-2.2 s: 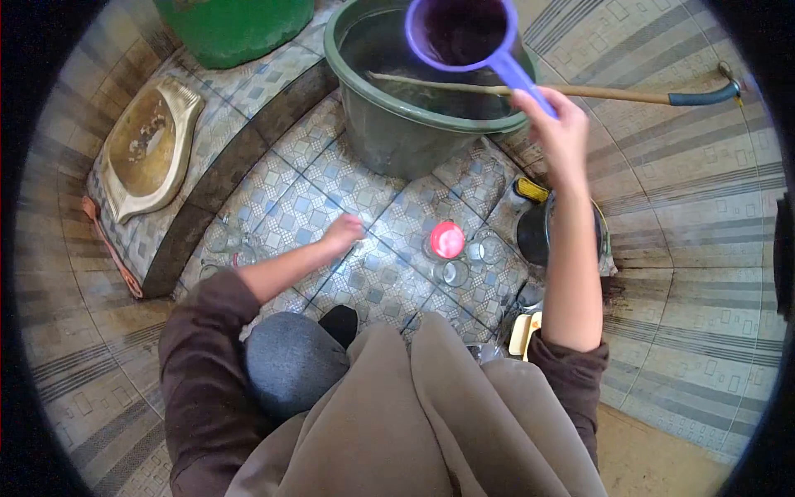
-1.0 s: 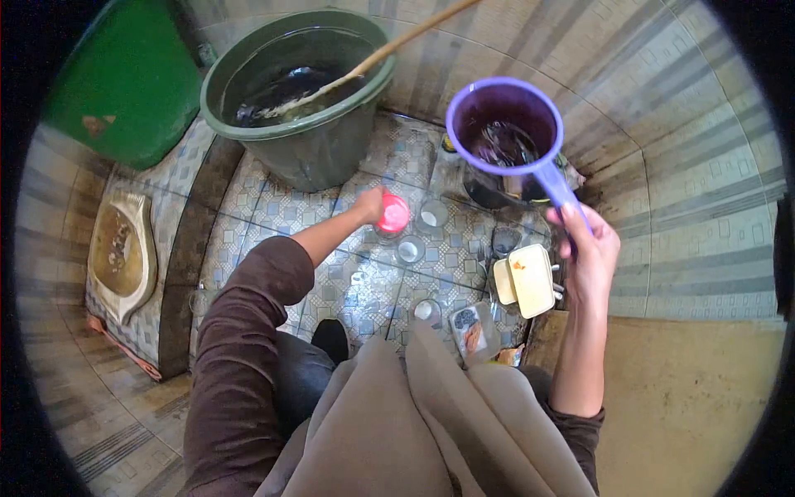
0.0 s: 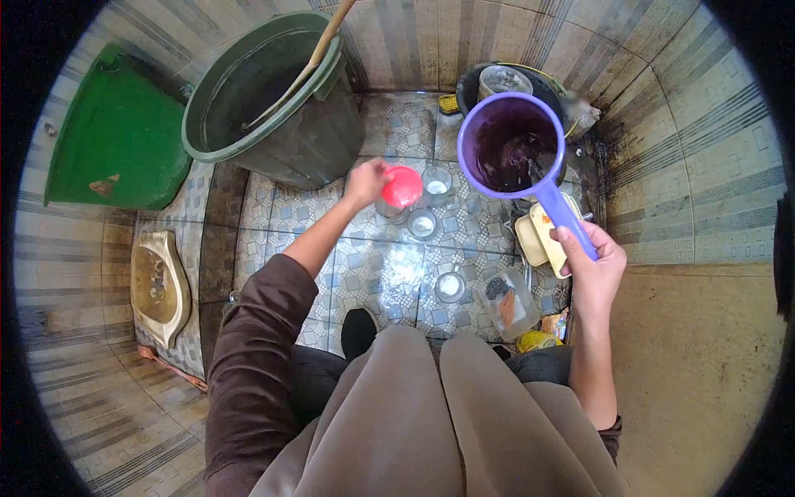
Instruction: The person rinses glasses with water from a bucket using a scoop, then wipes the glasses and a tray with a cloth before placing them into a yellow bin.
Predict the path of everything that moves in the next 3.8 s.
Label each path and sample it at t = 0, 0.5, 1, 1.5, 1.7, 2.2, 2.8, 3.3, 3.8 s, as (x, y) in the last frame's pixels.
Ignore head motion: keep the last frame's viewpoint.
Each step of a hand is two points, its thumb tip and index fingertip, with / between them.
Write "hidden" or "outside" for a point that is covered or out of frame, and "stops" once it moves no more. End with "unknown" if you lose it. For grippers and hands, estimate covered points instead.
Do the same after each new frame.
purple plastic water scoop: (517, 152) (520, 171) (521, 152) (323, 9) (231, 59) (234, 51) (488, 100) (544, 139) (541, 131)
pair of pink plastic lids: (401, 188) (472, 199) (482, 192) (387, 139) (351, 145) (354, 139) (426, 154) (470, 177) (481, 192)
left hand: (390, 177)/(386, 170) (468, 183)/(468, 176) (469, 194)/(481, 186) (370, 133)/(373, 126) (340, 126)/(342, 121) (353, 142)/(362, 144) (432, 141)/(439, 169) (479, 160)/(496, 175) (481, 165)/(475, 159)
right hand: (567, 225)/(563, 222) (534, 232)/(546, 225) (530, 235)/(540, 222) (391, 108)/(401, 85) (275, 96)/(280, 88) (261, 62)/(275, 59) (506, 191)/(523, 179) (550, 217)/(563, 210) (547, 213)/(561, 201)

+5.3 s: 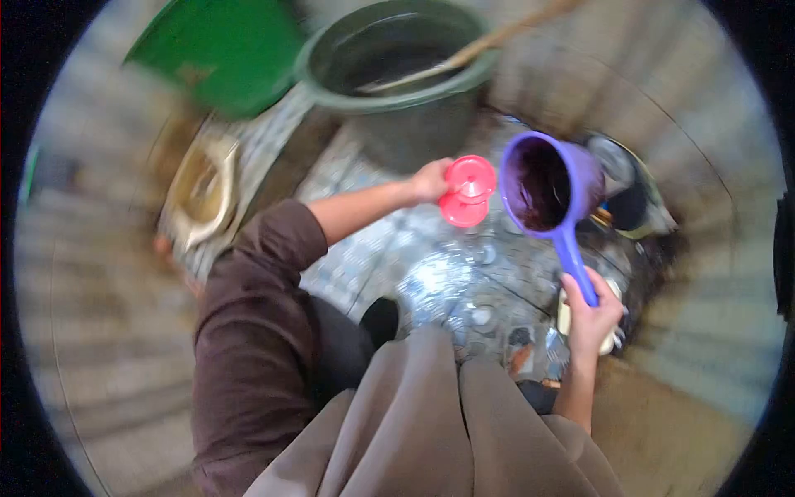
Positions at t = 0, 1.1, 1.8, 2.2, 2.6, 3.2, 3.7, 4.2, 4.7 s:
purple plastic water scoop: (551, 190) (346, 199) (383, 29) (394, 49) (390, 39) (602, 118) (658, 262) (631, 265) (641, 257)
pair of pink plastic lids: (467, 190) (287, 265) stops
clear glass mug: (467, 220) (467, 220) (467, 220) (466, 221) (473, 221) (485, 195) (578, 236) (550, 235) (553, 252)
left hand: (461, 188)/(461, 174) (269, 263)/(271, 269) (333, 217)/(329, 202) (453, 241)/(461, 200) (468, 241)/(474, 204) (492, 218)/(481, 173) (577, 259)/(579, 215) (548, 209)/(575, 230) (559, 225)/(563, 234)
right hand: (570, 276)/(576, 268) (394, 253)/(402, 247) (421, 84)/(436, 77) (421, 89)/(427, 79) (422, 58)/(433, 62) (648, 211)/(648, 206) (636, 317)/(647, 314) (615, 324)/(625, 318) (621, 320)/(634, 313)

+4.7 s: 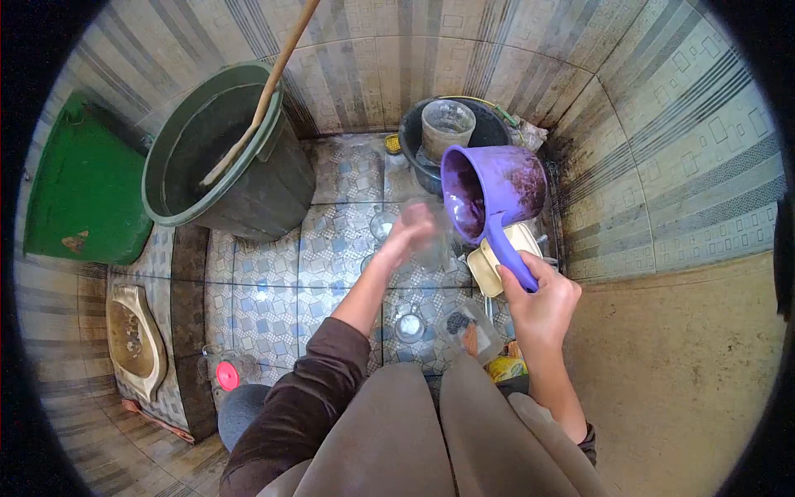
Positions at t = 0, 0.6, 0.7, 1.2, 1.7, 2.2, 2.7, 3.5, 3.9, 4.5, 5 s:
purple plastic water scoop: (492, 195) (474, 179) (481, 172) (338, 93) (171, 142) (297, 136) (397, 125) (273, 257) (233, 301) (211, 272) (201, 149)
clear glass mug: (429, 236) (434, 217) (430, 214) (345, 243) (263, 202) (324, 193) (376, 206) (216, 292) (205, 315) (221, 331) (218, 335)
left hand: (415, 210)/(432, 214) (446, 239)/(428, 198) (448, 228)/(431, 195) (353, 200)/(374, 221) (298, 213)/(274, 183) (353, 213)/(326, 171) (385, 188)/(382, 176) (216, 284)/(213, 271) (215, 320)/(195, 312) (226, 335)/(203, 323) (238, 291)/(215, 273)
right hand: (507, 268)/(518, 252) (493, 278)/(503, 262) (498, 273)/(509, 256) (384, 191)/(398, 167) (196, 149)/(215, 138) (348, 209)/(356, 183) (444, 234)/(457, 214) (343, 297)/(346, 276) (288, 325)/(283, 307) (269, 312)/(265, 289) (230, 161)/(229, 147)

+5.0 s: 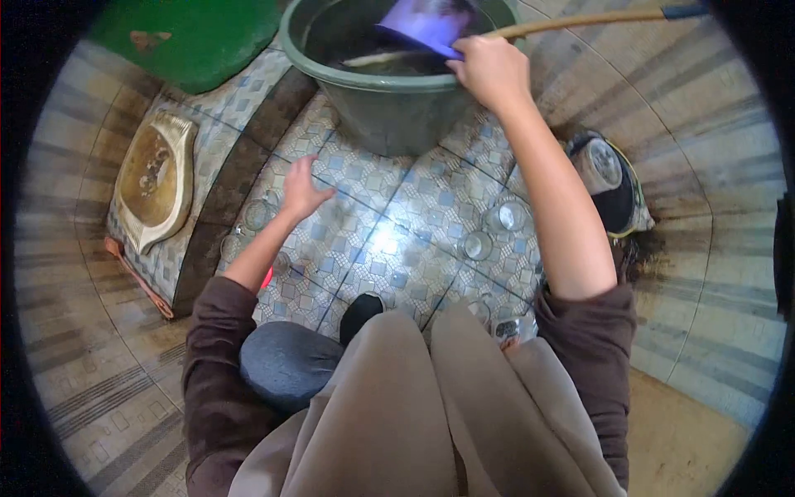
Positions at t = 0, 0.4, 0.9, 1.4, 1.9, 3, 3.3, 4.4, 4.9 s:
purple plastic water scoop: (426, 25) (467, 6) (669, 158) (616, 307) (626, 301) (643, 284) (648, 270) (407, 60) (382, 15)
clear glass mug: (477, 246) (477, 246) (478, 245) (539, 268) (539, 243) (565, 246) (570, 243) (307, 208) (295, 229)
left hand: (331, 189)/(316, 156) (468, 263)/(475, 219) (486, 265)/(479, 230) (535, 283)/(544, 248) (539, 220)/(554, 237) (568, 269)/(571, 233) (567, 266)/(577, 222) (309, 226)/(297, 194) (302, 247)/(291, 215)
right hand: (454, 64)/(459, 50) (509, 16)/(506, 24) (698, 234)/(681, 226) (603, 338)/(612, 335) (616, 338)/(621, 335) (618, 337)/(629, 330) (617, 336)/(629, 329) (496, 182)/(512, 156) (413, 55)/(420, 41)

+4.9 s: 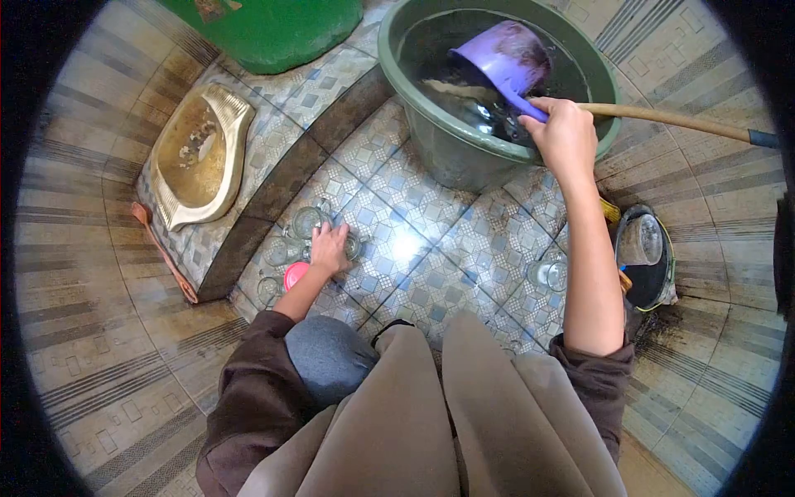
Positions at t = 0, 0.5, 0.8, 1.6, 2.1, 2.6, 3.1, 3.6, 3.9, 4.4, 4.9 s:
purple plastic water scoop: (504, 62) (640, 115) (708, 264) (629, 351) (636, 347) (651, 340) (672, 336) (617, 114) (547, 102) (697, 260) (665, 358)
clear glass mug: (551, 275) (551, 275) (551, 275) (571, 290) (580, 278) (597, 302) (571, 299) (525, 251) (516, 239) (592, 279) (597, 322)
left hand: (351, 264)/(345, 230) (402, 242)/(416, 211) (535, 302)/(550, 265) (574, 302)/(574, 275) (574, 250)/(586, 276) (585, 313)/(602, 283) (582, 272)/(576, 288) (546, 212)/(535, 234) (530, 193)/(525, 215) (593, 245)/(590, 255) (604, 286)/(600, 297)
right hand: (527, 118)/(535, 103) (692, 166)/(680, 154) (715, 343)/(712, 325) (613, 377)/(617, 374) (616, 379)/(620, 376) (619, 377)/(627, 374) (630, 380)/(639, 377) (621, 189)/(632, 171) (566, 138)/(576, 127) (695, 344)/(698, 330) (649, 397)/(653, 392)

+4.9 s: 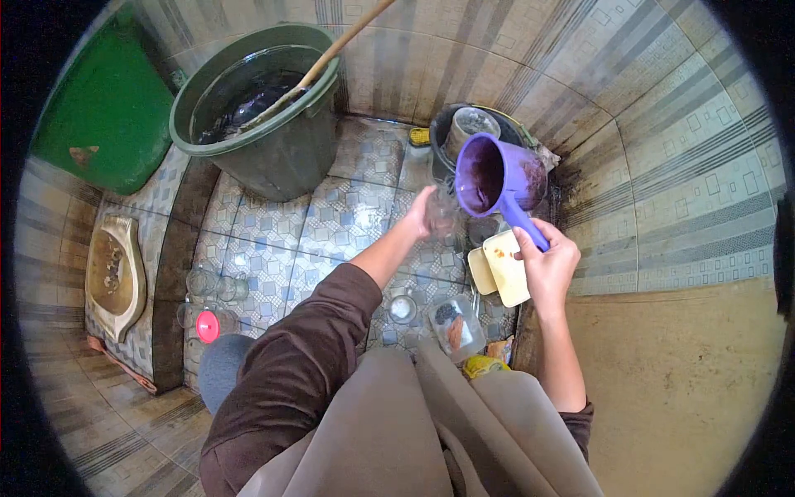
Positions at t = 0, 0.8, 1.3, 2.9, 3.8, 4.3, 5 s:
purple plastic water scoop: (501, 180) (488, 167) (344, 205) hidden (479, 228) (468, 216) (471, 193)
clear glass mug: (443, 215) (420, 243) (257, 252) hidden (248, 312) stops
clear glass mug: (402, 308) (402, 308) (402, 308) (402, 308) (428, 242) (418, 222) (422, 218)
left hand: (436, 184)/(450, 198) (428, 208)/(431, 222) (295, 263)/(270, 236) (320, 278)/(338, 257) (427, 259)/(427, 224) (412, 199)/(433, 208) (412, 195)/(433, 209)
right hand: (521, 228)/(527, 221) (499, 238)/(506, 226) (407, 240)/(413, 228) (358, 19)/(357, 28) (494, 259)/(503, 249) (488, 257)/(495, 250) (488, 250)/(494, 242)

